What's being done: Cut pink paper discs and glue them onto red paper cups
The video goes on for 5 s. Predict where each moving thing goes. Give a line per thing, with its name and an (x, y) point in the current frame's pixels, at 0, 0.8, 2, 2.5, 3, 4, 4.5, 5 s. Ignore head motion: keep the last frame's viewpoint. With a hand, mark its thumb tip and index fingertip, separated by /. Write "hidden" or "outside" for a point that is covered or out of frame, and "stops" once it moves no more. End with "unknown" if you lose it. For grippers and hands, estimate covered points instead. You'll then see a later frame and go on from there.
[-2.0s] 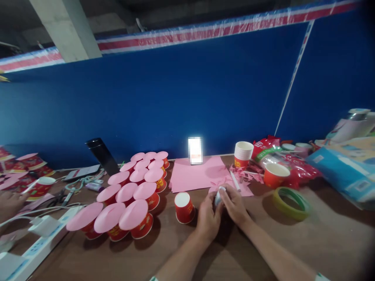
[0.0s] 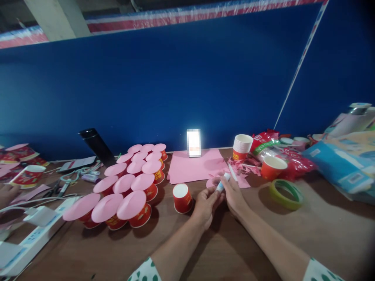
red paper cup: (183, 198) (183, 198) (183, 198) (183, 198) (183, 198) (182, 198) (191, 188) (188, 191)
white and blue glue pen: (223, 183) (238, 175) (230, 177) (231, 178) (231, 177) (230, 180) (225, 180) (221, 185)
small clear glue cap: (218, 191) hidden hidden hidden (219, 212) stops
left hand: (221, 190)/(220, 187) (228, 198)/(223, 187) (241, 220)/(247, 225) (243, 220)/(242, 224) (203, 214)/(204, 203) (187, 195)/(179, 184) (184, 178)/(188, 175) (183, 177)/(195, 179)
right hand: (222, 175)/(219, 174) (244, 163)/(239, 167) (233, 166)/(228, 172) (235, 166)/(230, 171) (237, 166)/(231, 173) (235, 169)/(230, 175) (228, 172)/(225, 175) (221, 178)/(218, 181)

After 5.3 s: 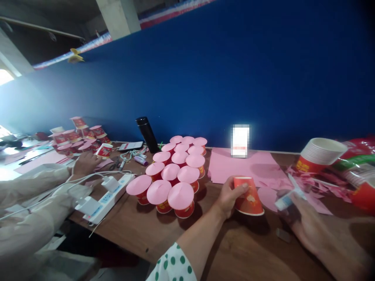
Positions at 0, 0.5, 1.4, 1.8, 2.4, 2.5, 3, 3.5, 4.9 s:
red paper cup: (248, 197) (251, 198) (264, 204) stops
white and blue glue pen: (287, 201) (290, 200) (298, 196) (296, 197) (296, 198) (296, 198) (295, 199) stops
left hand: (248, 186)/(246, 179) (259, 206)/(251, 182) (268, 210)/(261, 188) stops
right hand: (289, 193)/(281, 194) (292, 193)/(286, 195) (302, 193)/(289, 194) (299, 196)/(287, 193) (296, 196)/(286, 194) (296, 196)/(286, 195) (293, 196)/(287, 198) (296, 196)/(289, 200) (286, 198)/(288, 199)

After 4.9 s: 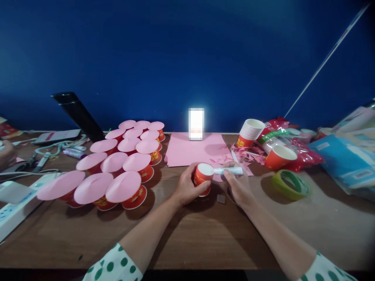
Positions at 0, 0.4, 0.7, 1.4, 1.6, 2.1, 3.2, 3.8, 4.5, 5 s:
red paper cup: (203, 178) (204, 178) (204, 177) (200, 170) stops
left hand: (209, 182)/(206, 165) (209, 182)/(206, 165) (209, 182)/(206, 165) (201, 176)/(199, 160) (202, 177)/(201, 160) (203, 178)/(202, 160) (204, 178)/(203, 161) (204, 177)/(201, 161) stops
right hand: (223, 170)/(225, 170) (223, 171)/(224, 171) (223, 172)/(224, 172) (225, 168)/(225, 164) (223, 169)/(223, 164) (221, 173)/(220, 168) (221, 172)/(219, 167) (220, 171)/(218, 167) (224, 166)/(223, 162) (224, 167)/(223, 163)

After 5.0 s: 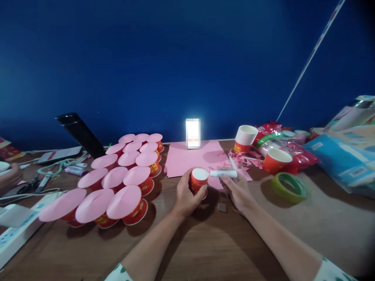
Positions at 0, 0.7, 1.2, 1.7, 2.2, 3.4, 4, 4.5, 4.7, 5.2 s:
red paper cup: (199, 181) (201, 182) (203, 187) (205, 189) (202, 182) (194, 203) stops
white and blue glue pen: (224, 173) (221, 175) (225, 174) (224, 174) (243, 162) (250, 171) stops
pink paper disc: (216, 182) (216, 182) (216, 182) (216, 182) (216, 182) (214, 182) (217, 190) (217, 193) stops
left hand: (204, 185)/(197, 168) (204, 184)/(197, 168) (203, 183)/(198, 173) (204, 185)/(200, 174) (199, 180)/(193, 168) (187, 177)/(180, 163) (179, 172)/(178, 163) (179, 173)/(179, 165) (187, 189)/(187, 180) (213, 214)/(218, 209)
right hand: (221, 174)/(221, 170) (217, 177)/(216, 174) (222, 174)/(220, 171) (220, 174)/(218, 172) (237, 160)/(240, 156) (221, 187)/(218, 173) (228, 184)/(224, 174) (228, 191)/(215, 180) (224, 185)/(219, 176) (222, 193)/(215, 176)

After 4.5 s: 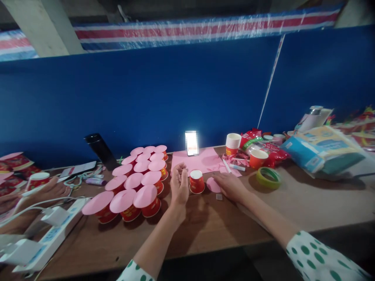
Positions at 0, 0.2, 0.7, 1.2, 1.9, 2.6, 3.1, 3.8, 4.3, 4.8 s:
pink paper disc: (213, 184) (214, 183) (215, 185) (217, 184) (202, 178) (196, 175) stops
left hand: (185, 169)/(184, 165) (191, 180)/(191, 175) (212, 198)/(215, 196) (216, 193)/(213, 188) (198, 173)/(195, 173) (197, 168)/(192, 170) unknown
right hand: (222, 185)/(212, 177) (219, 180)/(215, 174) (218, 187)/(212, 175) (217, 185)/(215, 175) (205, 170)/(206, 165) (196, 168)/(198, 167) (197, 169)/(199, 168) (201, 170)/(202, 169) (199, 175)/(201, 169) (201, 172)/(201, 169)

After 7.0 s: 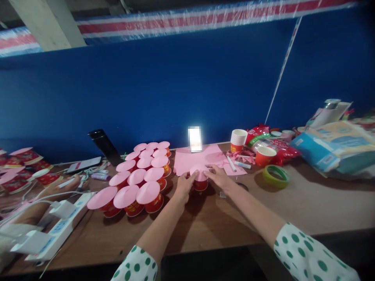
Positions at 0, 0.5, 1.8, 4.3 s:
red paper cup: (200, 183) (200, 183) (195, 185) (138, 142)
pink paper disc: (200, 173) (200, 173) (195, 174) (135, 136)
left hand: (199, 169)/(196, 173) (191, 167)/(194, 176) (200, 185)/(190, 174) (136, 142)/(119, 136)
right hand: (204, 171)/(204, 166) (211, 171)/(208, 167) (208, 181)/(202, 176) (205, 191)/(197, 187)

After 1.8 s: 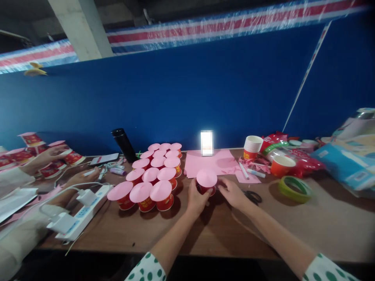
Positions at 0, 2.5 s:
red paper cup: (206, 188) (153, 142)
pink paper disc: (206, 177) (150, 136)
left hand: (210, 189)/(201, 177) (151, 142)/(137, 135)
right hand: (219, 185)/(213, 180) (216, 196)/(208, 190)

